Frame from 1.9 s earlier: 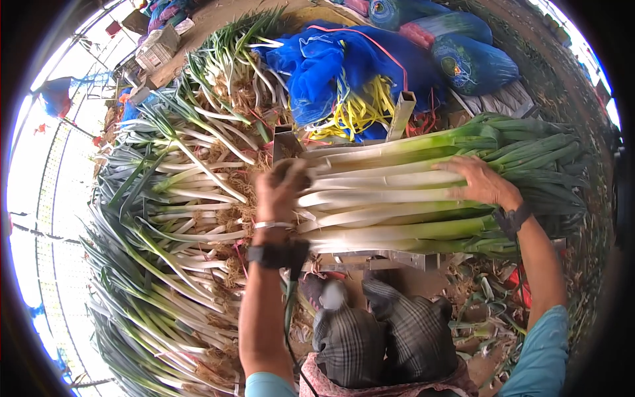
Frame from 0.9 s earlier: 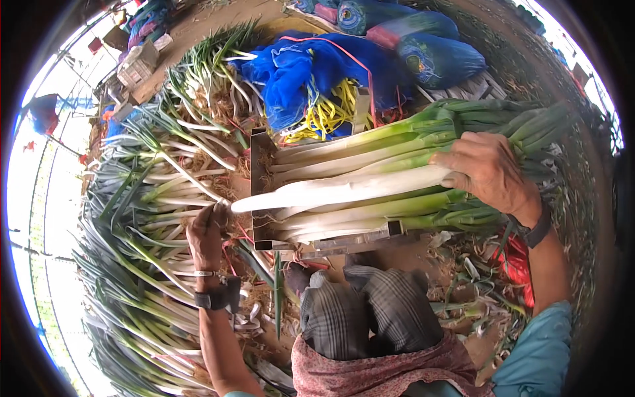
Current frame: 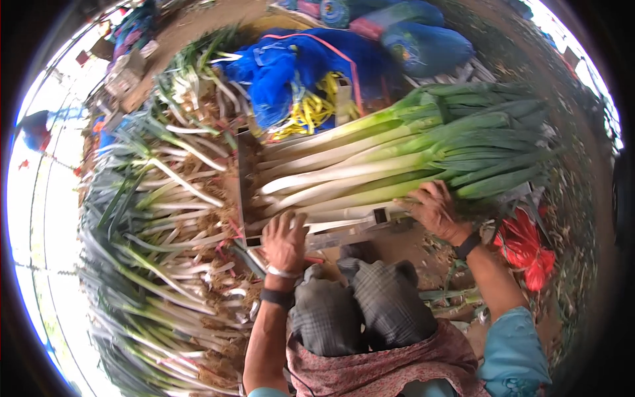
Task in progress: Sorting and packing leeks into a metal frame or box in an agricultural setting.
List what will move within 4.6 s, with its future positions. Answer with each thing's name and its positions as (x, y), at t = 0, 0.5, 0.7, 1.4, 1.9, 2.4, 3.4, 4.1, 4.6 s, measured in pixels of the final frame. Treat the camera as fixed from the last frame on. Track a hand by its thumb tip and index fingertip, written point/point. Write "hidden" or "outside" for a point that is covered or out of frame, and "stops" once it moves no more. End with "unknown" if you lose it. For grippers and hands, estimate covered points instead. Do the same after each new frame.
pair of leeks: hidden hidden hidden (154, 181) (154, 181) (152, 191) (173, 262) outside (122, 322)
left hand: (306, 233)/(302, 217) (301, 245)/(300, 231) (283, 283)/(278, 271) (216, 231)/(216, 228) (206, 202)/(201, 208) (219, 194)/(209, 199) (246, 360)/(243, 350) outside outside
right hand: (411, 209)/(397, 200) (404, 241)/(396, 228) (410, 241)/(403, 226) (421, 182)/(412, 165) (431, 189)/(431, 168) unknown

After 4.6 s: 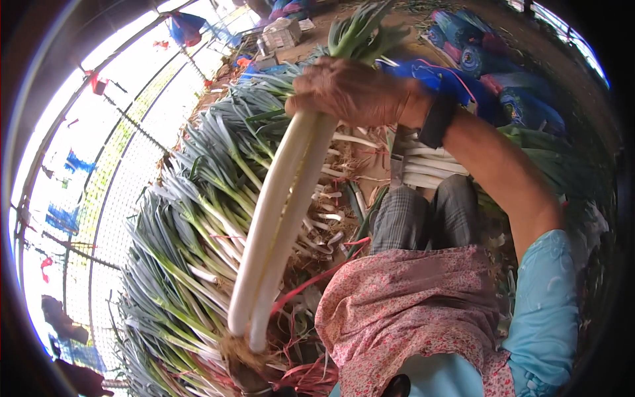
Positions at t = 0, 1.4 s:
pair of leeks: (317, 119) (494, 164)
left hand: (251, 357)/(251, 345) (435, 175)/(437, 155)
right hand: (316, 107)/(298, 105) (495, 191)/(494, 167)

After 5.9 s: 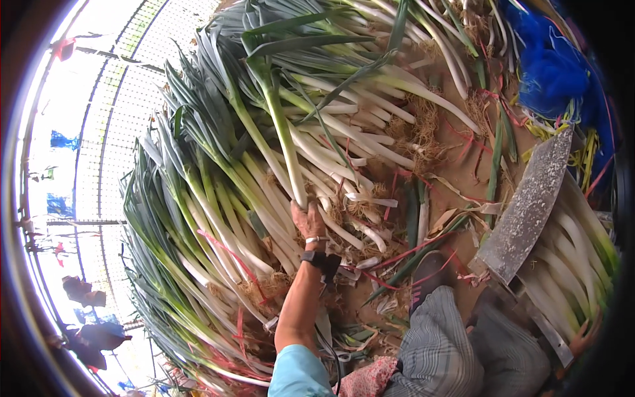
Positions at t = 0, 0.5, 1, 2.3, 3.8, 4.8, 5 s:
pair of thick leeks: (270, 109) (252, 115) (291, 246) hidden hidden hidden hidden
left hand: (311, 197)/(305, 201) (305, 201)/(298, 196) (310, 342)/(296, 324) outside (525, 241)/(537, 221) (531, 277)/(554, 241) (556, 268)/(556, 260)

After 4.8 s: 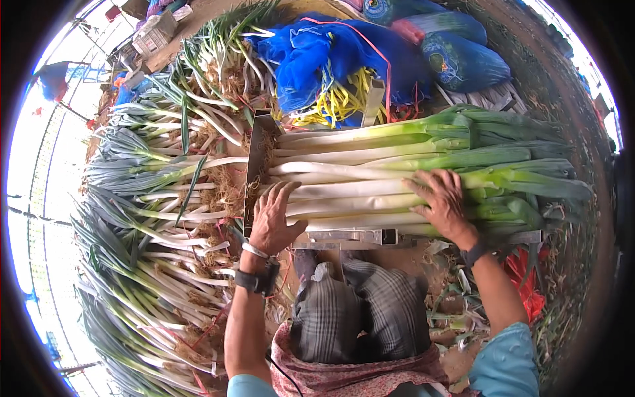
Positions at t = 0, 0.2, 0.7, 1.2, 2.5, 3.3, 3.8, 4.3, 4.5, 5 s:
pair of thick leeks: (417, 189) (408, 195) (402, 198) (402, 198) (402, 198) hidden hidden hidden hidden hidden
pair of leafy leeks: hidden hidden hidden hidden hidden (141, 228) (153, 212) (149, 270) (154, 303) (167, 364)
left hand: (302, 217)/(295, 183) (322, 194)/(313, 190) (328, 190)/(322, 189) (288, 212)/(281, 211) (268, 344)/(266, 335) (192, 242)/(188, 249) (215, 209)/(204, 215) (200, 303)/(201, 300) (209, 354)/(212, 346) outside
right hand: (415, 209)/(405, 180) (415, 216)/(404, 188) (409, 212)/(406, 190) (412, 207)/(409, 183) (408, 204)/(403, 183) (455, 206)/(458, 183) (470, 209)/(473, 183) (448, 204)/(452, 179) (433, 196)/(433, 171) (175, 352)/(192, 322)

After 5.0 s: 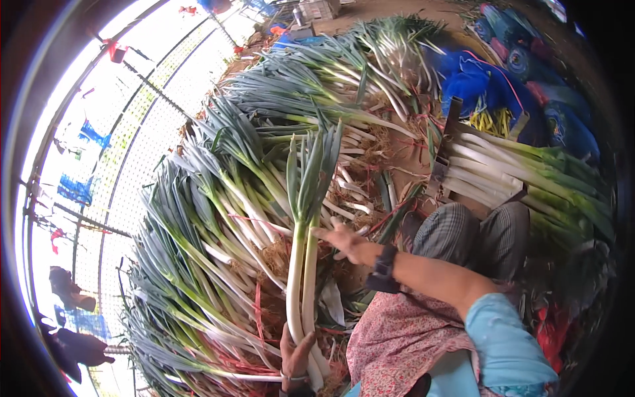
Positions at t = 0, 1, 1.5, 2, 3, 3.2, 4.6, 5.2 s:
pair of leafy leeks: (305, 230) (408, 232) (451, 259) (456, 255) (449, 265) (441, 270) (517, 285) (496, 286)
withered leek leaf: hidden (451, 178) (512, 254) hidden hidden hidden hidden hidden
left hand: (314, 331)/(307, 319) (403, 273)/(391, 234) (437, 287)/(441, 250) (437, 278)/(443, 240) (408, 242)/(425, 228) (424, 214)/(447, 201) (467, 189)/(459, 169) (436, 199)/(428, 192)
right hand: (313, 228)/(331, 220) (490, 234)/(489, 223) (526, 263)/(530, 258) (592, 317)/(590, 316) (514, 248)/(518, 241) (558, 239)/(554, 241) (502, 300)/(525, 264) (479, 293)/(492, 261)

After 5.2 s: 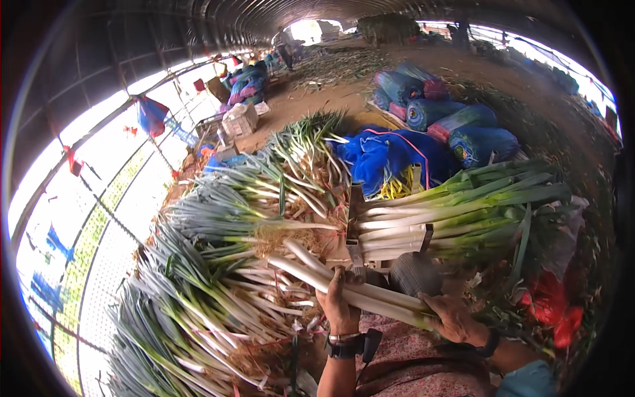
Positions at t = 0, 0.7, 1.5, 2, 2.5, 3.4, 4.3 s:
pair of leafy leeks: (422, 313) (542, 328) (515, 301) (519, 293) (533, 272) (456, 204) (449, 205)
left hand: (339, 271)/(333, 268) (370, 237)/(384, 227) (406, 237)/(402, 211) (419, 296)/(437, 257) (464, 256)/(477, 231) (391, 227)/(389, 211) (398, 226)/(391, 214)
right hand: (423, 324)/(422, 296) (540, 347)/(562, 309) (507, 306)/(506, 278) (520, 301)/(514, 271) (541, 279)/(529, 247) (473, 208)/(466, 193) (459, 218)/(457, 200)

